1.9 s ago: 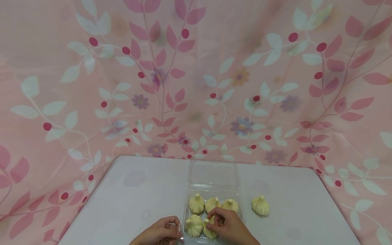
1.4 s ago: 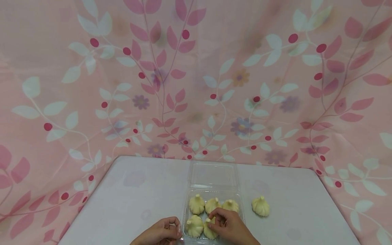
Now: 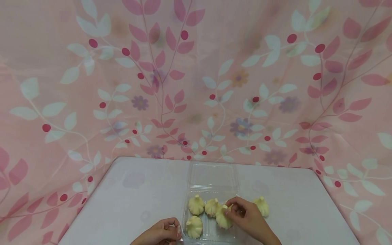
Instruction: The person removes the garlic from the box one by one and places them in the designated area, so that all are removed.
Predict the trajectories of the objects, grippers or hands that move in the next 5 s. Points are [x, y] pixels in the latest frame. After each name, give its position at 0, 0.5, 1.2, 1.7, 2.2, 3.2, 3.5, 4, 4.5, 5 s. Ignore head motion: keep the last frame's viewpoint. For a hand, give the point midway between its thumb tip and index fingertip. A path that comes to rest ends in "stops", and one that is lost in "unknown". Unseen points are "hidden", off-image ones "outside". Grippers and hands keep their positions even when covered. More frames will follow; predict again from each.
white garlic bulb: [224, 217] [233, 212] [245, 205] [254, 200] [261, 197] [273, 194] [276, 195] [279, 197] [280, 201] [280, 204]
right hand: [225, 212] [234, 206] [248, 200] [258, 195] [268, 192] [279, 188] [281, 189] [285, 191] [284, 194] [283, 196]

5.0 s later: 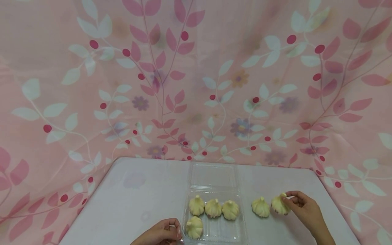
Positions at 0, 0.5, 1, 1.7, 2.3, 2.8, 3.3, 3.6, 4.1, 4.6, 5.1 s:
right hand: [283, 197] [281, 199] [280, 199] [279, 201] [279, 201] [280, 199] [278, 198] [275, 198] [270, 198] [262, 198] [258, 199]

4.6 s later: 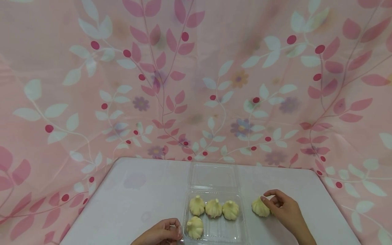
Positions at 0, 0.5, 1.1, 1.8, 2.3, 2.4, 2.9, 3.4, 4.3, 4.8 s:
right hand: [263, 198] [259, 199] [252, 201] [242, 204] [234, 208] [232, 209] [225, 212] [218, 215] [210, 221] [205, 223]

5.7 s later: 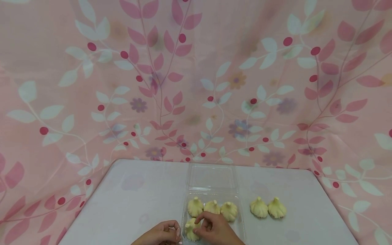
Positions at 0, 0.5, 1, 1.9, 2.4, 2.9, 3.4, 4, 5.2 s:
white garlic bulb: [193, 229] [193, 229] [193, 229] [193, 229] [192, 229] [193, 229] [195, 228] [201, 226] [218, 219]
right hand: [194, 229] [190, 229] [188, 230] [188, 231] [189, 229] [191, 225] [193, 223] [199, 220] [217, 212]

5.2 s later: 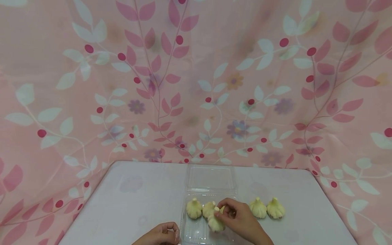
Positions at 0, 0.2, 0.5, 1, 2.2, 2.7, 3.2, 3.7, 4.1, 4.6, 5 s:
white garlic bulb: [216, 220] [219, 220] [222, 218] [226, 217] [240, 212] [249, 208] [257, 204] [265, 201] [270, 199] [276, 198] [281, 198]
right hand: [215, 213] [218, 213] [221, 212] [227, 211] [242, 205] [251, 201] [261, 197] [270, 194] [276, 193] [282, 191] [287, 191]

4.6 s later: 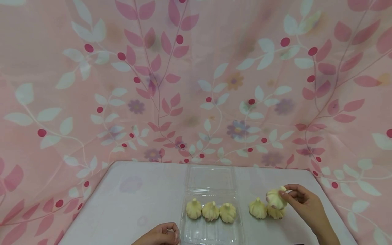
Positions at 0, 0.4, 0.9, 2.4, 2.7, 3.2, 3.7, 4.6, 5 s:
white garlic bulb: [276, 199] [282, 199] [287, 201] [297, 207] [297, 209] [297, 211] [296, 213] stops
right hand: [283, 191] [288, 191] [293, 193] [301, 199] [301, 201] [300, 203] [297, 205] stops

